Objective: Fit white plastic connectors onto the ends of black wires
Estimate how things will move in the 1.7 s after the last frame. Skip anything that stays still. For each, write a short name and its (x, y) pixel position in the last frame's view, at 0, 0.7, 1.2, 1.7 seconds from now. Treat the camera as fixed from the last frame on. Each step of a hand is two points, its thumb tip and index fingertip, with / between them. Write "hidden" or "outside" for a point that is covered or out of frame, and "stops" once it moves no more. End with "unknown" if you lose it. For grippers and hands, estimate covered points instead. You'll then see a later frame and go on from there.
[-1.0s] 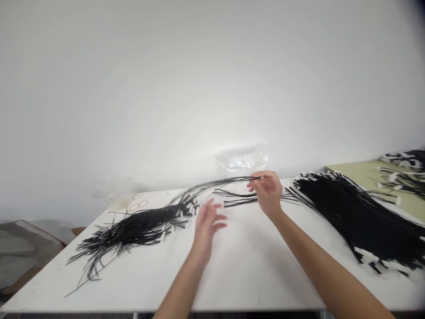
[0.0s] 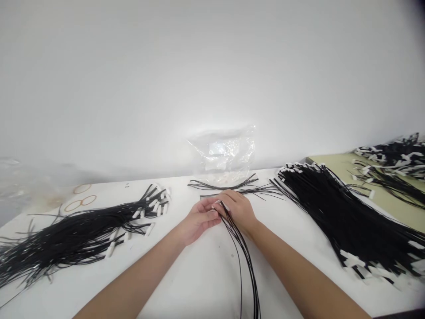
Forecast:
black wire harness with white connectors: (246, 253) (230, 248) (199, 254) (198, 241)
left hand: (218, 211)/(219, 201) (202, 199)/(202, 192) (188, 191)/(191, 177) (213, 178)/(196, 162)
right hand: (218, 204)/(216, 201) (230, 197)/(227, 194) (244, 185)/(243, 185) (239, 166)/(251, 161)

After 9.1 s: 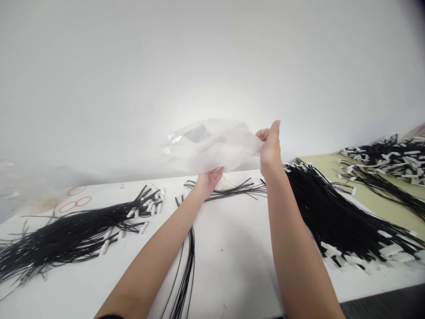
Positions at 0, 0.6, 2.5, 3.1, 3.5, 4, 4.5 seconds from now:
clear plastic bag: (212, 145) (195, 172) (234, 136) (243, 146) stops
left hand: (214, 164)/(218, 161) (220, 165)/(220, 156) (213, 158)/(197, 141) (223, 159)/(213, 147) (221, 166)/(210, 156) (177, 203)/(190, 198) (178, 218)/(191, 215)

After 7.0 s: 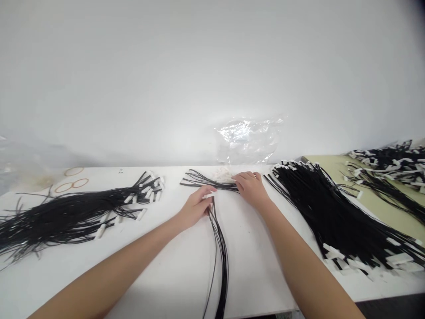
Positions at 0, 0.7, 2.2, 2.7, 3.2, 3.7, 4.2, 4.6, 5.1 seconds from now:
black wire harness with white connectors: (222, 248) (219, 248) (220, 244) (220, 247) (220, 248) (219, 222) (218, 249) stops
left hand: (209, 198)/(214, 192) (211, 195)/(215, 193) (211, 189)/(209, 192) stops
right hand: (239, 181)/(233, 179) (235, 180)/(233, 180) (218, 193)/(212, 187) (216, 207)/(209, 213) (214, 205)/(209, 207) (243, 187)/(229, 197) (221, 205)/(215, 203) (218, 202)/(212, 207) (218, 201)/(215, 202)

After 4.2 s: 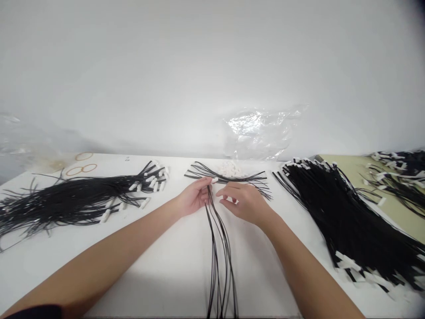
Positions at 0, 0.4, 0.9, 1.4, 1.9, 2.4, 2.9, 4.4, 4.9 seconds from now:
black wire harness with white connectors: (219, 243) (217, 243) (220, 243) (232, 243) (228, 244) (226, 244) stops
left hand: (213, 179)/(211, 183) (214, 181)/(210, 185) (214, 181)/(211, 184) (219, 189)/(220, 191) (218, 185)/(216, 193) (218, 185)/(216, 191) (216, 182)/(215, 189) (215, 180)/(213, 188) (217, 183)/(214, 189)
right hand: (226, 200)/(219, 197) (222, 197)/(215, 201) (223, 196)/(219, 197) (222, 186)/(219, 188) (246, 165)/(241, 167) (282, 157)/(270, 158) (236, 178)/(233, 180) (229, 188)/(228, 192) (230, 184)/(230, 188)

